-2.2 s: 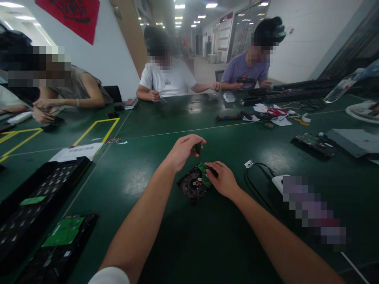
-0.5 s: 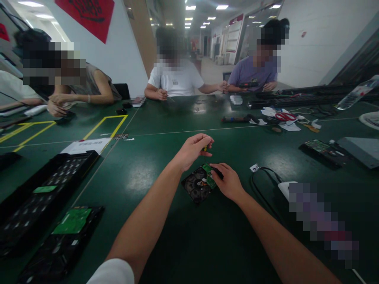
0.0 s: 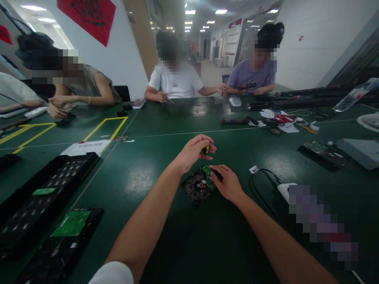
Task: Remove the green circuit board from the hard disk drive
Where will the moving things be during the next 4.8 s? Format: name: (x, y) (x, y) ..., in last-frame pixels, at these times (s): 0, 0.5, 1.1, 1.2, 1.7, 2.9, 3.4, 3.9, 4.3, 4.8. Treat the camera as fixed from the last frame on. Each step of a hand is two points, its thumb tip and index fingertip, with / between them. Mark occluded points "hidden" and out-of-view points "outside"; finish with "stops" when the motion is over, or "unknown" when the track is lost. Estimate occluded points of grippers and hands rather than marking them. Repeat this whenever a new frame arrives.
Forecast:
black and yellow screwdriver: (205, 150) (204, 150) (204, 150) (204, 151) (204, 151) (196, 151) (197, 150) (198, 149) (198, 147) (202, 148)
left hand: (210, 140)/(213, 142) (209, 142)/(213, 147) (209, 142)/(210, 146) (209, 143)/(211, 147) (209, 141)/(211, 146) (202, 145)/(205, 144) (198, 143)/(202, 141) (207, 146)/(203, 143) (203, 145)/(203, 140) (208, 147)/(206, 141)

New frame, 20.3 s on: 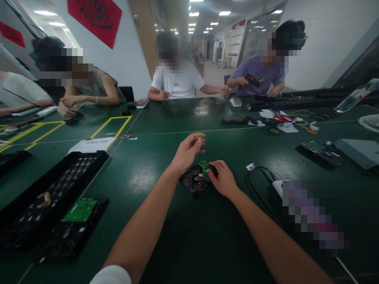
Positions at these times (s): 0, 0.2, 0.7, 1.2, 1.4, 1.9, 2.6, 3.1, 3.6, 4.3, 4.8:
left hand: (203, 141)/(206, 137) (204, 140)/(206, 140) (202, 141)/(203, 144) (198, 140)/(199, 144) (200, 142)/(201, 144) (199, 142)/(201, 145) (200, 140)/(202, 145) (202, 139)/(200, 144) (204, 138)/(200, 145) (203, 139)/(202, 145) (203, 140)/(205, 145)

